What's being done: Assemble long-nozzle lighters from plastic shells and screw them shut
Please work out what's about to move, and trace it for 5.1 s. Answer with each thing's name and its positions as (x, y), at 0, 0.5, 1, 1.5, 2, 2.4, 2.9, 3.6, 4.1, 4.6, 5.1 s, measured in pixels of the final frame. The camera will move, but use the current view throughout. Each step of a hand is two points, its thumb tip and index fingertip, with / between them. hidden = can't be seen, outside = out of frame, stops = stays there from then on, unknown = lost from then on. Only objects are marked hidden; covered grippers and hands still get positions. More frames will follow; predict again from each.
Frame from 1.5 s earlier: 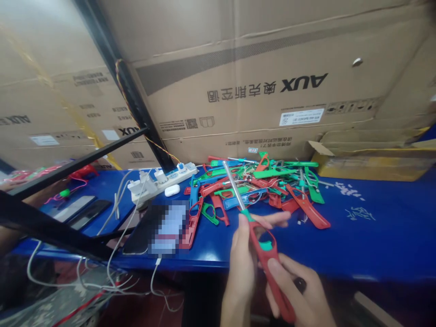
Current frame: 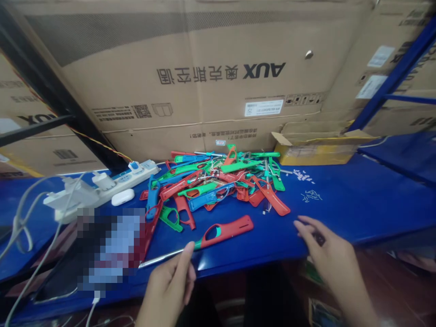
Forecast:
red long-nozzle lighter with green trigger: (217, 233) (223, 233) (226, 236) (227, 238) (229, 237) (229, 239) (231, 238) stops
small black-handled screwdriver: (318, 238) (332, 209) (329, 210) (321, 211) (311, 212) (299, 213) (277, 215) (273, 212) (262, 213) (266, 203) (272, 209)
left hand: (196, 248)/(193, 289) (235, 240)/(235, 226) (234, 242)/(235, 228) (234, 243)/(236, 230) (233, 242)/(235, 229) (234, 245)/(237, 231) (235, 245)/(237, 230) (235, 245)/(237, 231) (236, 243)/(237, 229) stops
right hand: (298, 226)/(297, 222) (311, 202)/(312, 203) (310, 204)/(308, 208) (257, 228)/(252, 232) (252, 231)/(247, 235) (312, 203)/(300, 207) (284, 206)/(277, 212) (272, 205)/(269, 212) (269, 207)/(254, 215) (256, 209)/(255, 190) (256, 212)/(256, 197)

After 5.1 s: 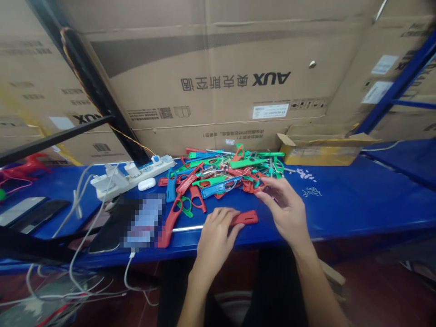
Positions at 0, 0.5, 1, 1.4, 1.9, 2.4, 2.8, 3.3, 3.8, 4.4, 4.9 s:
small black-handled screwdriver: (270, 191) (274, 193) (270, 190) (266, 189) (262, 187) (272, 185) (273, 188) (274, 192) hidden hidden (273, 194)
right hand: (258, 192)/(258, 181) (261, 187)/(251, 182) (254, 192)/(240, 182) (253, 196)/(238, 188) (261, 192)/(253, 174) (265, 185)/(255, 175) (263, 187)/(253, 174) (263, 188)/(257, 181) (266, 194)/(252, 187) (260, 188)/(248, 178) (258, 192)/(251, 185)

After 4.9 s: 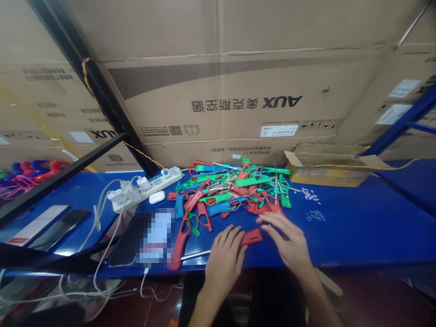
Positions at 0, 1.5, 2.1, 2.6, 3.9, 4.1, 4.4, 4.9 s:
red long-nozzle lighter with green trigger: (245, 238) (245, 241) (238, 250) (266, 232) (261, 237) (261, 236) (261, 241) (228, 228)
red plastic lighter shell half: (181, 241) (181, 241) (181, 241) (181, 241) (193, 264) (194, 267) (193, 195) (187, 183)
left hand: (244, 246)/(246, 232) (244, 247)/(246, 233) (230, 251)/(234, 241) (222, 240)/(228, 226) unknown
right hand: (264, 225)/(258, 220) (271, 219)/(274, 215) (254, 264)/(252, 245) (264, 235)/(261, 249) (261, 238)/(262, 252) (264, 238)/(262, 251) (264, 241)/(262, 253) (262, 235)/(253, 245)

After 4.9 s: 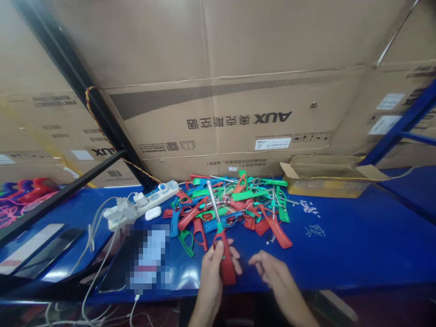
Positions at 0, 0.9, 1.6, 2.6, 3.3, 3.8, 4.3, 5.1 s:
red long-nozzle lighter with green trigger: (223, 248) (217, 247) (234, 251) hidden hidden hidden hidden hidden
small black-handled screwdriver: hidden (272, 259) hidden hidden (286, 271) (290, 282) (285, 273) hidden
red plastic lighter shell half: (190, 216) (190, 216) (190, 216) (190, 216) (194, 214) (213, 232) (241, 247) (238, 245)
left hand: (223, 237)/(231, 240) (219, 240)/(224, 242) (229, 247)/(241, 250) (242, 253)/(249, 250) (195, 216)/(194, 213) (215, 236)/(213, 230) (225, 304)/(220, 304) (196, 222)/(196, 212)
right hand: (258, 255)/(250, 266) (263, 239)/(259, 250) (240, 276)/(240, 266) unknown

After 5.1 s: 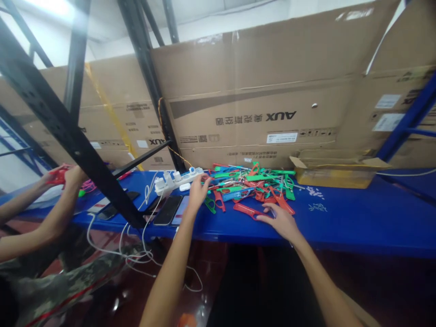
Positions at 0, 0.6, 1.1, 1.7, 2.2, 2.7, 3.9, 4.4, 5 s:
small black-handled screwdriver: hidden hidden (267, 211) (265, 216) (271, 216) (282, 224) hidden hidden (301, 217)
red plastic lighter shell half: (206, 179) (214, 186) (245, 200) (244, 208) (244, 201) (253, 214) (250, 215) stops
red plastic lighter shell half: (249, 211) (263, 205) (254, 202) (249, 208) (255, 197) (271, 196) (350, 226) stops
left hand: (219, 186)/(218, 182) (220, 182)/(220, 177) (250, 216)/(258, 214) (253, 222)/(260, 225) (245, 213)/(248, 209) (236, 215)/(235, 200) (243, 168)/(241, 164) (244, 161)/(242, 157) (243, 161)/(239, 162)
right hand: (258, 216)/(262, 209) (262, 209)/(265, 211) (257, 202)/(257, 208) (253, 211)/(249, 210) (261, 202)/(259, 201) (279, 203)/(277, 206) (367, 261)/(362, 259) unknown

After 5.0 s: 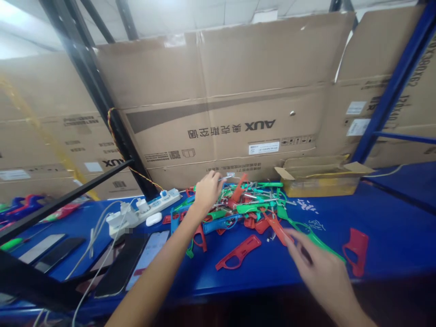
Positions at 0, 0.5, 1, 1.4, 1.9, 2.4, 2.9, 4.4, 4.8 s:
small black-handled screwdriver: (305, 253) (287, 243) (271, 233) (273, 265) (263, 253) (260, 245) (259, 251) stops
metal nozzle tube with wires: (224, 179) (227, 175) (218, 224) (208, 247) (209, 255) (214, 260) (210, 264) (220, 276) (223, 271)
left hand: (224, 180)/(221, 180) (220, 180)/(222, 175) (217, 231)/(224, 221) (210, 251)/(213, 244) (211, 259)/(215, 253) (215, 266)/(219, 260) (215, 266)/(218, 261) (224, 274)/(225, 273) (225, 272)/(226, 275)
right hand: (288, 241)/(283, 231) (240, 195)/(246, 192) (254, 228)/(252, 219) (261, 230)/(256, 230) (246, 257)/(246, 251) (245, 249)/(245, 250) (245, 255)/(245, 254) (245, 256)/(248, 257) (245, 256)/(247, 258)

